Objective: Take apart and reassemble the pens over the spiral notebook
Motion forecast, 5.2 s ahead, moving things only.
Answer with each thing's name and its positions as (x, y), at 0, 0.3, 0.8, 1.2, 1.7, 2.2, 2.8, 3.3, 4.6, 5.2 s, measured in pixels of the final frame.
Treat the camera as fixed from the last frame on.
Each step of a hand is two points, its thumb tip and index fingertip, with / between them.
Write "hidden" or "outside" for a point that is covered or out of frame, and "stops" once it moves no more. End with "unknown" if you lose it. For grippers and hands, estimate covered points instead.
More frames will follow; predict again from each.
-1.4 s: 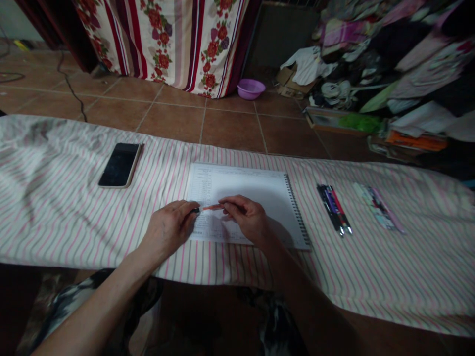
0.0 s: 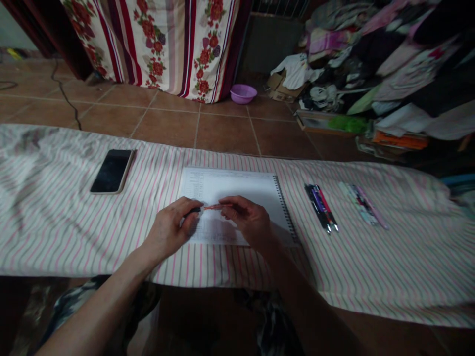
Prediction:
rose-gold and black pen: (209, 207) (214, 212) (216, 216) (218, 218) (213, 215) (221, 220) (223, 222) (217, 225) (211, 226) (216, 226)
left hand: (196, 213)/(203, 208) (204, 219)/(214, 213) (209, 222)/(219, 214) (211, 223)/(218, 216) (211, 218)/(212, 204) (220, 224)/(223, 211) (219, 231)/(221, 224) (202, 236)/(219, 206) (206, 233)/(207, 227) (208, 234)/(211, 224)
right hand: (223, 209)/(220, 202) (222, 214)/(218, 211) (221, 210)/(227, 224) (223, 207)/(222, 220) (225, 220)/(217, 216) (228, 222)/(221, 216) (221, 223)/(218, 225) (218, 229)/(217, 228) (213, 228)/(211, 229) (213, 228)/(214, 221)

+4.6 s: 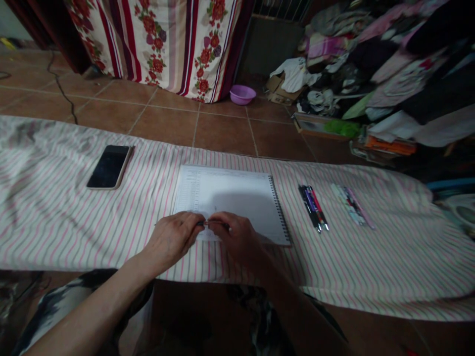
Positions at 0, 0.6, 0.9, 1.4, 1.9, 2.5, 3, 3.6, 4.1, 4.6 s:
rose-gold and black pen: (207, 222) (212, 222) (209, 221) (204, 227) (204, 233) (205, 227) (205, 227) (203, 222) (205, 227) (203, 219)
right hand: (209, 224)/(206, 225) (209, 224)/(210, 218) (207, 227)/(207, 217) (208, 229)/(208, 233) (208, 228)/(209, 239) (206, 228)/(203, 228) (209, 221)/(209, 223) (209, 225)/(201, 223) (206, 225)/(205, 228) (206, 224)/(201, 216)

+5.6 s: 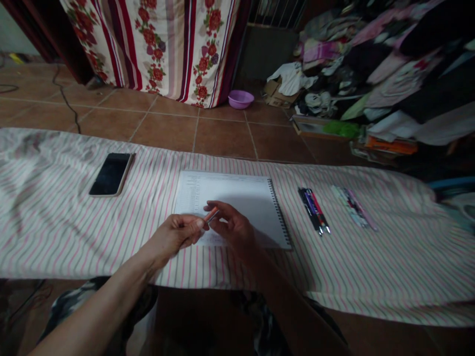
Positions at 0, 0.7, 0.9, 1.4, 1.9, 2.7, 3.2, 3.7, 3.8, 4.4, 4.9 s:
left hand: (206, 219)/(200, 238) (209, 229)/(209, 239) (210, 227)/(209, 238) (206, 224)/(211, 227) (207, 222)/(208, 220) (209, 225)/(211, 230) (203, 223)/(209, 237) (209, 225)/(212, 225) (207, 223)/(211, 223) (202, 222)/(207, 225) (199, 225)/(203, 220)
right hand: (208, 222)/(207, 206) (208, 219)/(212, 219) (207, 217)/(214, 221) (207, 212)/(208, 216) (207, 210)/(207, 214) (204, 215)/(205, 221) (205, 218)/(203, 220) (209, 213)/(203, 207) (209, 213)/(205, 204) (208, 214)/(206, 210) (210, 219)/(209, 214)

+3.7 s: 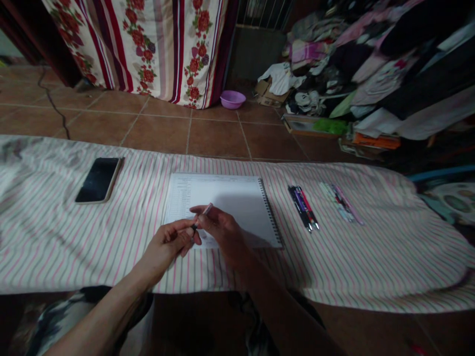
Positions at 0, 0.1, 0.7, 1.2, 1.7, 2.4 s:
rose-gold and black pen: (200, 219) (197, 217) (195, 218) (194, 221) (192, 232) (191, 230)
left hand: (197, 228)/(202, 228) (196, 226)/(201, 225) (191, 225)/(197, 228) (189, 228)/(193, 223) (187, 237)/(190, 235) (187, 234)/(188, 229)
right hand: (198, 216)/(192, 210) (197, 216)/(194, 206) (197, 217)/(195, 212) (200, 222)/(199, 217) (195, 233)/(193, 234) (198, 232)/(192, 226)

